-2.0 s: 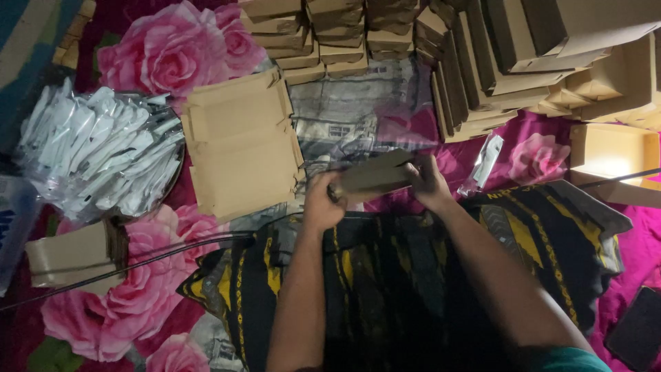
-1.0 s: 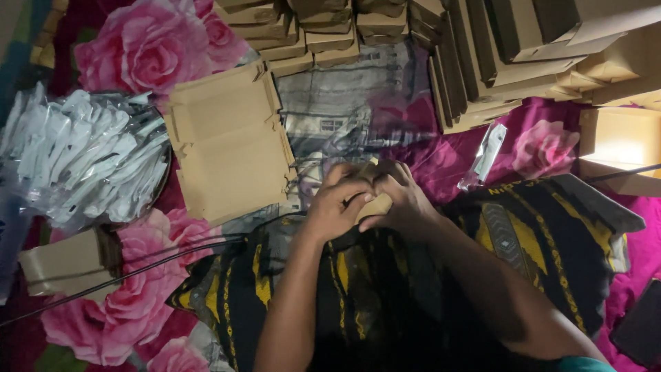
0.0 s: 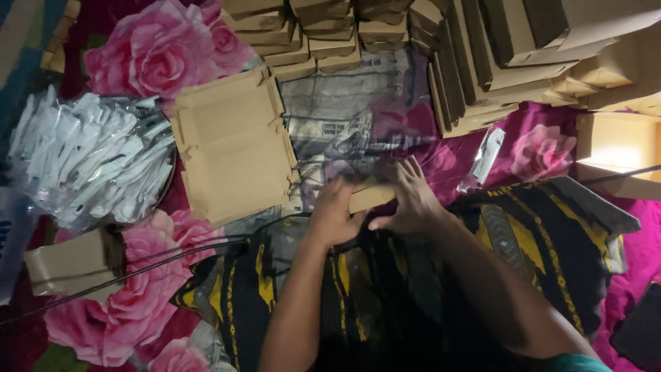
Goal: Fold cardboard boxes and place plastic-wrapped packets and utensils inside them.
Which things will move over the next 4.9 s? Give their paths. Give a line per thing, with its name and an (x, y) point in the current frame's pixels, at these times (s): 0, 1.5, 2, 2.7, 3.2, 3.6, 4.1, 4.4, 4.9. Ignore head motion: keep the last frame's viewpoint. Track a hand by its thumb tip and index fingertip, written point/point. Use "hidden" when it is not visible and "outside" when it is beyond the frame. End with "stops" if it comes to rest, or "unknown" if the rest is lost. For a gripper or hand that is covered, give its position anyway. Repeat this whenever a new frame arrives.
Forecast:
folded brown cardboard box: (371, 195) (368, 191) (634, 132) (549, 119) (555, 119) (555, 119) (549, 120) stops
plastic-wrapped white utensil packet: (485, 158) (485, 158) (485, 158) (485, 158) (484, 164) (452, 191) stops
left hand: (360, 211)/(361, 182) (332, 166)/(331, 161) (387, 230)/(384, 210) (380, 222)/(377, 203) (381, 223)/(378, 204) (386, 221)/(380, 205) (383, 223)/(381, 210) (373, 216)/(364, 210) (257, 200)/(247, 175)
right hand: (367, 234)/(382, 170) (418, 209)/(424, 154) outside (581, 117)/(608, 114) (475, 178)/(474, 179) (496, 165)/(490, 160) (523, 155)/(521, 121) (501, 185)/(499, 190) (386, 234)/(375, 216)

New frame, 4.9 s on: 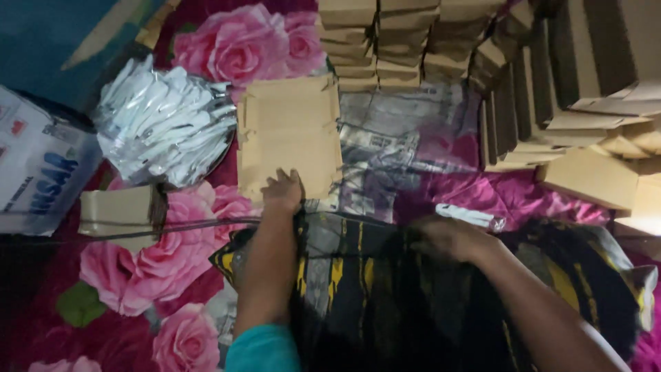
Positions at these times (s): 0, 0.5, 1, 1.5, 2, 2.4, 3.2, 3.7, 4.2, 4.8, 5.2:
brown cardboard box blank: (288, 138) (291, 140) (295, 141) (419, 183) (405, 156) (403, 164) (394, 177) (403, 185) (398, 184) (393, 190) (390, 189)
left hand: (294, 194)/(290, 170) (309, 189)/(308, 186) (307, 180)/(291, 193) (409, 264)/(413, 248) (388, 191)/(369, 150) (399, 186)/(402, 166) (418, 195)/(420, 185) (409, 200)/(408, 190) (413, 205)/(410, 197) (407, 208)/(403, 189) (404, 209)/(402, 191)
right hand: (414, 246)/(406, 228) (422, 243)/(417, 222) (431, 238)/(426, 213) (469, 172)/(451, 179) (454, 192)/(448, 168) (448, 195)/(434, 179) (432, 204)/(436, 196) (422, 207)/(431, 197) (417, 213)/(427, 201) (424, 207)/(429, 205) (421, 215)/(426, 207)

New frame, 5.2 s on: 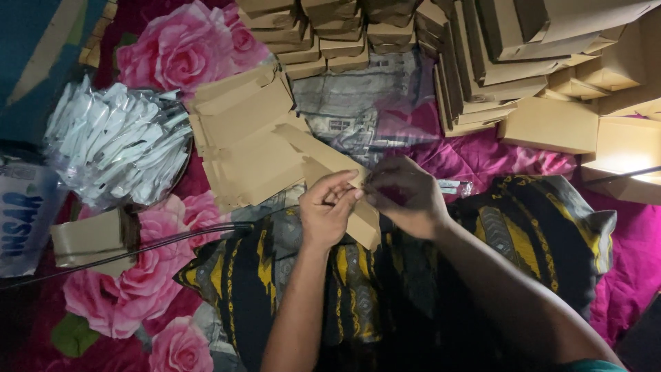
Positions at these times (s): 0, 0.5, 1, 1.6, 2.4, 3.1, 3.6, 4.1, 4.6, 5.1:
left hand: (359, 191)/(353, 173) (361, 187)/(358, 178) (361, 187)/(357, 170) (361, 186)/(353, 174) (359, 189)/(360, 180) (360, 194)/(363, 181) (358, 189)/(363, 184) (359, 187)/(364, 180) (355, 186)/(365, 176) (365, 189)/(364, 197)
right hand: (367, 197)/(372, 187) (375, 186)/(370, 180) (372, 189)/(368, 182) (374, 188)/(372, 183) (371, 194)/(368, 189) (371, 192)/(370, 187) (370, 192)/(370, 190) (369, 191)/(365, 190) (368, 189)/(366, 189) (371, 182)/(378, 174)

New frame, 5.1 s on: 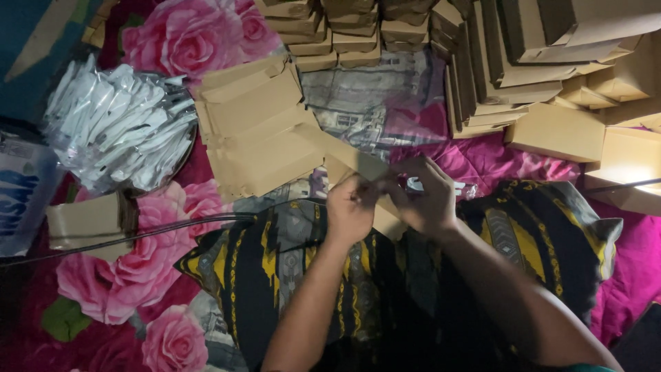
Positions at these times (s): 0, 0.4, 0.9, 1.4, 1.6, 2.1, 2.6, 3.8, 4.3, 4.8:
brown cardboard box blank: (351, 174) (369, 130) (372, 153) (339, 148) (339, 154) (342, 150) (344, 153) (342, 162) stops
left hand: (373, 186)/(373, 194) (425, 198)/(423, 192) (351, 224)/(354, 213) (373, 165)/(367, 170) (358, 175)/(356, 176) (364, 178)/(363, 163) (382, 189)/(372, 177) (373, 215)/(368, 200) (369, 218)/(361, 202) (371, 217)/(363, 202)
right hand: (381, 179)/(390, 171) (496, 160)/(441, 113) (422, 152)/(428, 133) (378, 202)/(377, 169) (379, 195)/(369, 181) (373, 196)/(372, 193) (392, 170)/(392, 166) (369, 203)/(375, 202) stops

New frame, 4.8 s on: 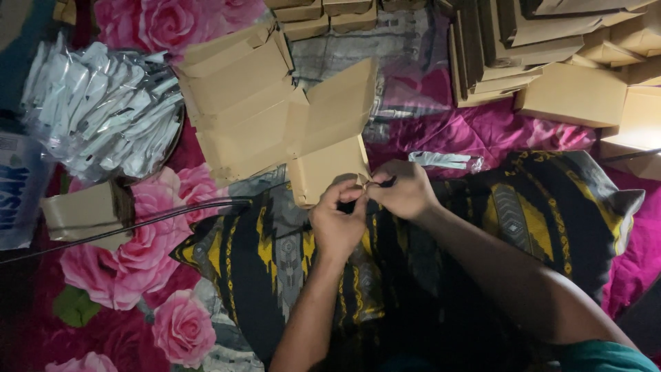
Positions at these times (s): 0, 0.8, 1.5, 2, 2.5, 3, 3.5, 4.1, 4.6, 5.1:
brown cardboard box blank: (328, 138) (322, 143) (357, 120) (338, 142) (312, 186) (339, 144) (335, 149) (328, 160) (317, 175) (337, 149)
left hand: (366, 196)/(357, 181) (359, 194)/(342, 175) (396, 210)/(383, 181) (364, 186)/(367, 193) (358, 188)/(355, 190) (378, 178)/(373, 151) (390, 189)/(375, 191) (385, 169)/(381, 171) (363, 167)/(362, 162) (364, 165)/(356, 170)
right hand: (369, 184)/(376, 177) (365, 192)/(369, 168) (406, 135)/(403, 127) (384, 161)/(381, 168) (369, 177)/(366, 174) (383, 154)/(384, 148) (392, 149)/(399, 136) (380, 150)/(386, 154) (369, 173)/(366, 152) (370, 164)/(375, 152)

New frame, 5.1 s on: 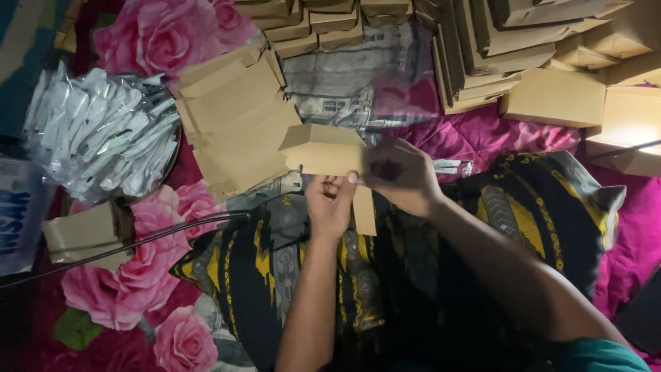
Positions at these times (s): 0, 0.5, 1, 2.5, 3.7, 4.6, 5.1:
brown cardboard box blank: (330, 160) (336, 168) (338, 176) (348, 170) (384, 200) (336, 189) (354, 194)
left hand: (357, 174)/(350, 180) (342, 166)/(340, 171) (344, 177)/(342, 178) (350, 192)/(346, 193) (357, 175)/(363, 165) (275, 165)/(275, 162) (306, 171)/(318, 161)
right hand: (362, 173)/(367, 162) (359, 169)/(362, 165) (363, 166)/(363, 180) (366, 178)/(371, 180) (373, 176)/(375, 173) (376, 191)/(354, 162) (368, 151)/(364, 125)

